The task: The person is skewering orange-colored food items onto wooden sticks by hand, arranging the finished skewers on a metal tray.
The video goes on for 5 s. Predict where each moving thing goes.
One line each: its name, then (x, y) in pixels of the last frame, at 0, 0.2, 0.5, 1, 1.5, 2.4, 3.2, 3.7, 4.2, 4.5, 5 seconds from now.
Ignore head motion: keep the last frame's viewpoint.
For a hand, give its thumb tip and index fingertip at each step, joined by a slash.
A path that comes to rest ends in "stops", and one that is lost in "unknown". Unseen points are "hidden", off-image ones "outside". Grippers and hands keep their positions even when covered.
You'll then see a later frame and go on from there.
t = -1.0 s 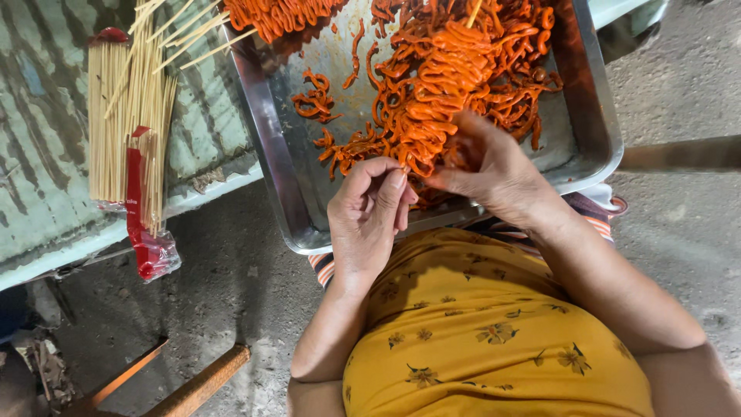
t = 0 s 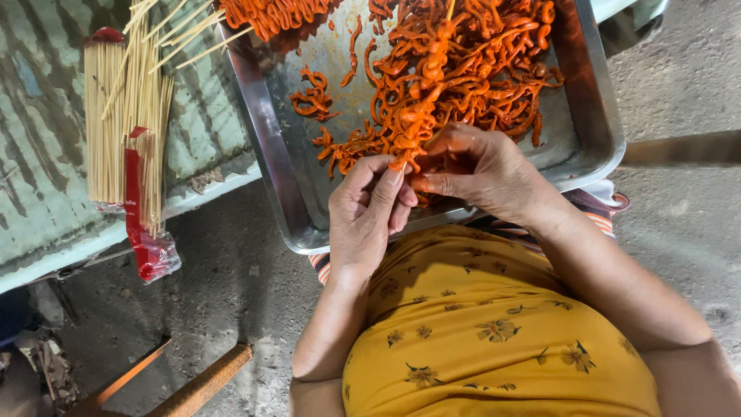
wooden skewer threaded with orange food: (426, 90) (430, 91) (440, 91) (427, 83) (442, 94) (448, 95) (458, 118) (453, 125) (454, 128) (409, 121) (414, 129)
left hand: (393, 171)/(404, 168) (396, 172)/(405, 168) (396, 176)/(403, 170) (392, 173)/(391, 163) (398, 179)/(399, 168) (401, 176)/(400, 168) (409, 186)/(403, 174) (406, 186)/(400, 176) (403, 190)/(399, 179) (367, 182)/(364, 171) (369, 187)/(366, 180)
right hand: (423, 185)/(418, 168) (427, 198)/(421, 174) (428, 170)/(426, 165) (455, 172)/(462, 168) (442, 170)/(452, 139) (447, 177)/(438, 170) (421, 147)/(424, 126) (445, 108)/(466, 115) (435, 132)/(441, 119) (493, 137)/(465, 98) (511, 103)/(507, 85)

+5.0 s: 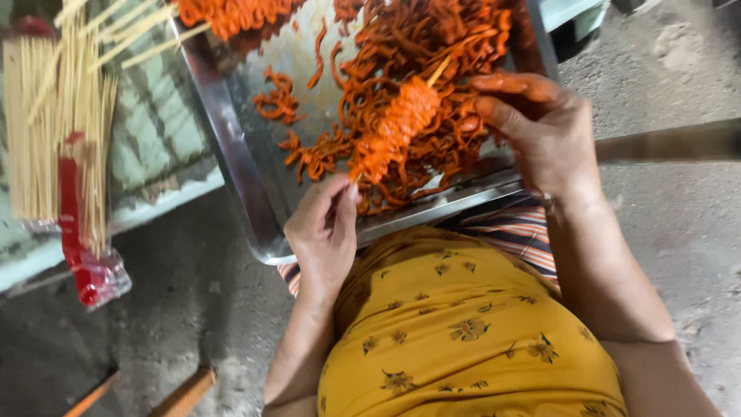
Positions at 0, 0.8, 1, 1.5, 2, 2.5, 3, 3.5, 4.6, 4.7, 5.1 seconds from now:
wooden skewer threaded with orange food: (395, 129) (422, 142) (424, 142) (422, 141) (426, 142) (421, 147) (416, 136) (421, 143) (420, 146) (421, 148) (344, 101)
left hand: (351, 188)/(347, 181) (373, 190)/(367, 181) (373, 191)/(367, 182) (371, 195)/(367, 184) (375, 196)/(370, 185) (371, 198)/(368, 186) (369, 196)/(361, 184) (373, 200)/(366, 191) (367, 201)/(365, 188) (368, 198)/(365, 185) (320, 176)/(313, 163)
right hand: (488, 102)/(483, 86) (508, 95)/(501, 79) (513, 89)/(508, 76) (511, 88)/(508, 70) (500, 91)/(500, 76) (494, 97)/(493, 82) (497, 98)/(482, 114) (488, 92)/(486, 82) (481, 111)/(482, 100) (478, 110)/(476, 99) (552, 84)/(555, 65)

